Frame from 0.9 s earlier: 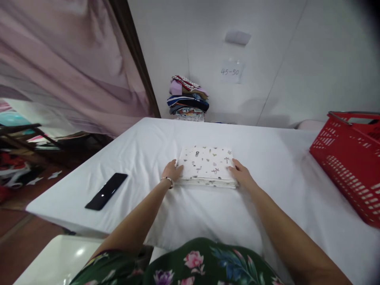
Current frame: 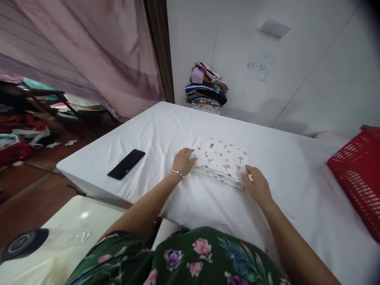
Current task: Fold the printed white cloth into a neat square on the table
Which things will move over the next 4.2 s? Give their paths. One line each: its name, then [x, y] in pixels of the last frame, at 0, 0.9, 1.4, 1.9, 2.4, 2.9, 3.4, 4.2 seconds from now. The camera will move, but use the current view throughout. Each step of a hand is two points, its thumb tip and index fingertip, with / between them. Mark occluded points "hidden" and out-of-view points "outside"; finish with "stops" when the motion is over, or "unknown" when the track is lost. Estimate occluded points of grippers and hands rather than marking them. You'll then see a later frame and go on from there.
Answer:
left hand: [197, 159]/[195, 152] [210, 169]/[211, 170] [212, 167]/[212, 169] [210, 171]/[211, 169] [199, 167]/[199, 166] [191, 164]/[193, 164] [189, 165]/[192, 164] [186, 167]/[186, 166]
right hand: [242, 174]/[243, 167] [230, 178]/[228, 179] [231, 176]/[228, 176] [229, 179]/[227, 176] [229, 180]/[227, 177] [230, 181]/[226, 178] [208, 171]/[207, 169] [202, 170]/[200, 169]

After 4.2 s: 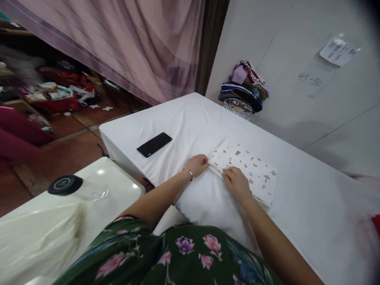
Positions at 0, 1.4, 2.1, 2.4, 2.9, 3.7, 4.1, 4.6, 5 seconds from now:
left hand: [208, 165]/[208, 164] [213, 166]/[214, 166] [218, 171]/[217, 171] [218, 171]/[216, 172] [219, 171]/[217, 171] [226, 174]/[226, 176] [225, 176]/[226, 177] [226, 176]/[227, 176] [227, 176]/[230, 176]
right hand: [224, 174]/[221, 172] [222, 170]/[220, 169] [223, 169]/[219, 169] [223, 170]/[219, 169] [223, 174]/[219, 167] [236, 184]/[231, 179] stops

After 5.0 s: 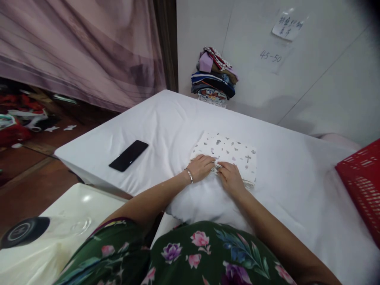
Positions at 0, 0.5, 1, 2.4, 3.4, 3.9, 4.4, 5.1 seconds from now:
left hand: [211, 168]/[214, 168] [211, 170]/[212, 170] [214, 170]/[215, 169] [222, 174]/[228, 173] [238, 175]/[237, 177] [237, 179]/[234, 181] [222, 172]/[218, 172] [193, 160]/[196, 156]
right hand: [220, 172]/[215, 171] [236, 180]/[233, 177] [239, 180]/[233, 179] [257, 182]/[253, 177] [256, 186]/[252, 185] [253, 182]/[248, 178] [235, 185]/[235, 171] [235, 185]/[235, 171]

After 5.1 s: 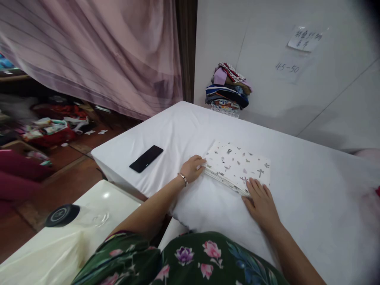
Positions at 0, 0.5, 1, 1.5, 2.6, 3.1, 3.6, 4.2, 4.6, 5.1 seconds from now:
printed white cloth: [236, 167] [235, 167] [237, 165] [237, 165] [237, 165] [238, 166] [240, 167] [251, 174] stops
left hand: [203, 167]/[206, 163] [201, 167]/[204, 167] [212, 169]/[214, 162] [223, 163]/[222, 154] [219, 163]/[219, 153] [221, 163]/[219, 153] [217, 162]/[212, 154] [217, 163]/[216, 161] [219, 158]/[220, 152] [218, 154]/[221, 152]
right hand: [245, 197]/[246, 182] [245, 197]/[242, 184] [247, 195]/[239, 185] [245, 196]/[240, 183] [263, 169]/[262, 178] [265, 171]/[266, 177] [269, 174]/[272, 169] [286, 175]/[290, 170] [231, 194]/[230, 179] [230, 198]/[230, 181]

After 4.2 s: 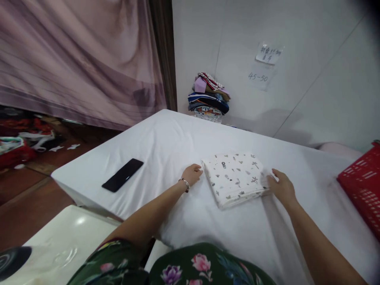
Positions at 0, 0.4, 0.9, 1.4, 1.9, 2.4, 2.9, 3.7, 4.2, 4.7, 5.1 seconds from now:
left hand: [201, 171]/[201, 169] [203, 165]/[204, 159] [202, 161]/[205, 159] [213, 185]/[213, 183] [227, 201]/[226, 198] [226, 198]/[225, 201] [225, 196]/[225, 200] [226, 201]/[224, 202] stops
right hand: [266, 176]/[269, 170] [217, 203]/[215, 186] [216, 207]/[215, 189] [243, 204]/[238, 200] [239, 200]/[232, 193] [238, 197]/[231, 192] [235, 197]/[231, 191] [247, 198]/[241, 192] stops

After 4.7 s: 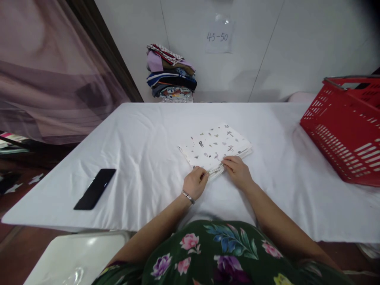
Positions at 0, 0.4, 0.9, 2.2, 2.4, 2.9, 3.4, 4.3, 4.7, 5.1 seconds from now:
left hand: [207, 174]/[206, 177] [208, 175]/[207, 178] [207, 174]/[206, 177] [207, 176]/[211, 173] [208, 175]/[212, 172] [210, 175]/[210, 174] [210, 176]/[209, 174] [207, 174]/[209, 173] [206, 178]/[212, 175] [211, 177]/[212, 175]

